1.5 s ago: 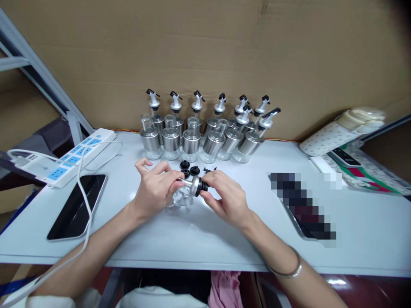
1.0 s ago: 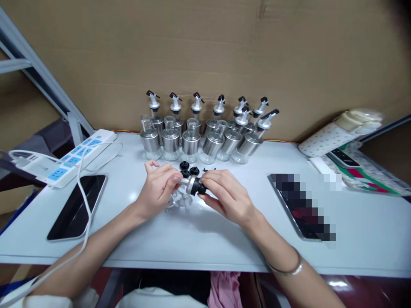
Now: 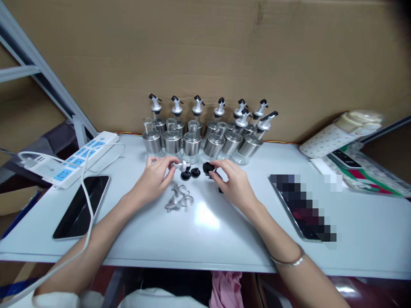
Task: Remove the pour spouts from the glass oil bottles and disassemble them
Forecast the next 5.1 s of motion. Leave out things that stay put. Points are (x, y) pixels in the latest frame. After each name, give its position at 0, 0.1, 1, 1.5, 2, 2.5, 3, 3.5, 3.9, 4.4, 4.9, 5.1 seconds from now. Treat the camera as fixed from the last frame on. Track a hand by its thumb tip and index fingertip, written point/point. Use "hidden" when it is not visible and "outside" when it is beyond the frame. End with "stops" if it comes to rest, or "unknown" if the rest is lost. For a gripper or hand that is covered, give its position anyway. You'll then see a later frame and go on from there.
silver pour spout body: (182, 166) (186, 175) hidden hidden hidden hidden hidden hidden hidden hidden hidden hidden
black rubber stopper: (208, 169) (208, 168) (199, 169) (173, 170) (177, 171) stops
left hand: (176, 169)/(180, 167) (181, 176)/(185, 175) (199, 210)/(197, 211) (198, 208)/(198, 209) (198, 209)/(198, 210) (203, 215)/(202, 206) (201, 212)/(198, 203) (197, 203)/(195, 205) (200, 210)/(196, 204) (200, 211)/(197, 203) (199, 207)/(197, 201) (198, 204)/(199, 200)
right hand: (212, 171)/(208, 166) (212, 170)/(209, 164) (203, 171)/(198, 166) (175, 168)/(173, 169) (180, 170)/(177, 173) (226, 157)/(218, 155) (242, 153)/(236, 151) (237, 157)/(229, 156) (240, 155)/(234, 154) (236, 126)/(254, 113) (227, 128)/(243, 116) (242, 125)/(247, 120)

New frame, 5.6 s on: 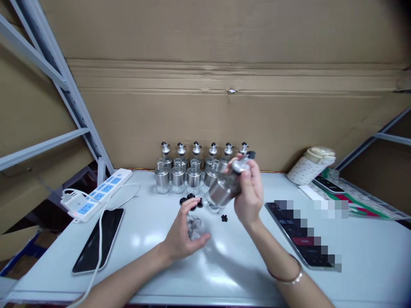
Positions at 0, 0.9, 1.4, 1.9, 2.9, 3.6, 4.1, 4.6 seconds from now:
glass oil bottle with steel sleeve: (222, 191) (198, 244) (200, 241) (201, 242) (236, 182) (228, 178) stops
silver pour spout: (241, 164) (207, 181) (207, 178) (221, 167) (265, 147) (239, 154) (235, 156) (230, 182)
black rubber stopper: hidden (205, 192) (207, 189) (219, 175) (262, 156) (240, 160) (236, 162) (230, 189)
left hand: (206, 232)/(198, 204) (186, 276)/(215, 266) (189, 280)/(217, 252) (197, 281)/(216, 250) (219, 266)/(234, 260) (219, 265)/(232, 263) (218, 265)/(232, 263) (219, 258)/(230, 255)
right hand: (243, 171)/(236, 159) (210, 182)/(200, 181) (219, 175)/(200, 180) (230, 164)/(212, 165) (242, 166)/(253, 146) (230, 166)/(233, 153) (230, 167)/(230, 155) (221, 185)/(228, 185)

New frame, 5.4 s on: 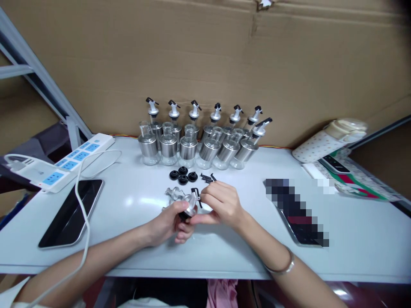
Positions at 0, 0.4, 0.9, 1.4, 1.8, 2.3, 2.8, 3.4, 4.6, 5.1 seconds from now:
silver pour spout: (190, 205) (193, 209) (198, 231) (196, 226) stops
black spout lever: (198, 198) (203, 205) (208, 223) (218, 216) (224, 171) (224, 176) (216, 179) stops
small black spout cap: hidden hidden hidden (203, 216) (204, 217) (203, 213) (201, 210) (201, 213) (220, 191) (220, 193)
black rubber stopper: (184, 216) hidden hidden hidden hidden hidden hidden (190, 236) hidden (191, 235)
left hand: (191, 203)/(187, 221) (193, 208)/(192, 224) (214, 234)/(197, 253) (208, 248)/(191, 251) (206, 248)/(190, 248) (203, 243)/(189, 242) (201, 235)/(187, 241) (201, 233)/(187, 242) (202, 242)/(188, 242) (204, 221)/(186, 244)
right hand: (189, 222)/(202, 206) (194, 226)/(196, 198) (204, 246)/(209, 220) (227, 210)/(218, 217) (228, 167)/(229, 180) (229, 176)/(226, 179) (221, 177)/(219, 181) (198, 214)/(207, 220) (225, 194)/(220, 190) (216, 178)/(221, 183)

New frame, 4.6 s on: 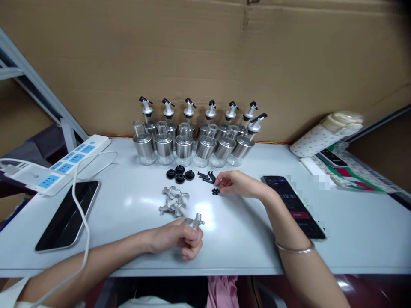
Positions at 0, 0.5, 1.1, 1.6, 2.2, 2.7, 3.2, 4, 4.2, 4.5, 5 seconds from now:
silver pour spout: (193, 223) (192, 225) (185, 203) (191, 195) (190, 192) (191, 192) (188, 189) (189, 186) (188, 186) (184, 183) (165, 161)
black rubber stopper: hidden (186, 233) (190, 207) (202, 197) (199, 191) (201, 192) (196, 189) (198, 187) (197, 188) (194, 184) (201, 170)
left hand: (197, 240)/(184, 240) (198, 219)/(182, 243) (183, 192)/(199, 225) (188, 198)/(189, 192) (186, 196)/(186, 193) (185, 196)/(184, 187) (184, 190)/(176, 186) (182, 189)/(179, 186) (179, 185)/(178, 186) (176, 176)/(173, 193) (157, 161)/(163, 169)
right hand: (222, 192)/(217, 188) (212, 175)/(217, 180) (186, 212)/(186, 200) (200, 200)/(200, 192) (196, 192)/(196, 193) (198, 196)/(197, 193) (198, 192)/(189, 189) (197, 186)/(198, 185) (194, 190)/(196, 186) (195, 191)/(192, 186) (208, 173)/(200, 164)

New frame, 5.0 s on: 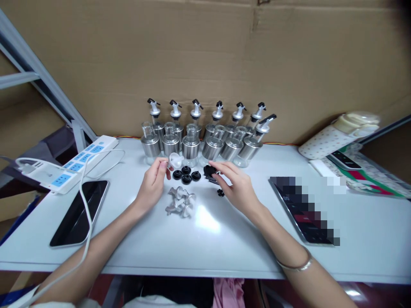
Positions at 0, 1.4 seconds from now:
silver pour spout: (174, 162) (208, 215)
black rubber stopper: (209, 171) (197, 172)
left hand: (167, 162)/(171, 169) (204, 228)/(208, 204)

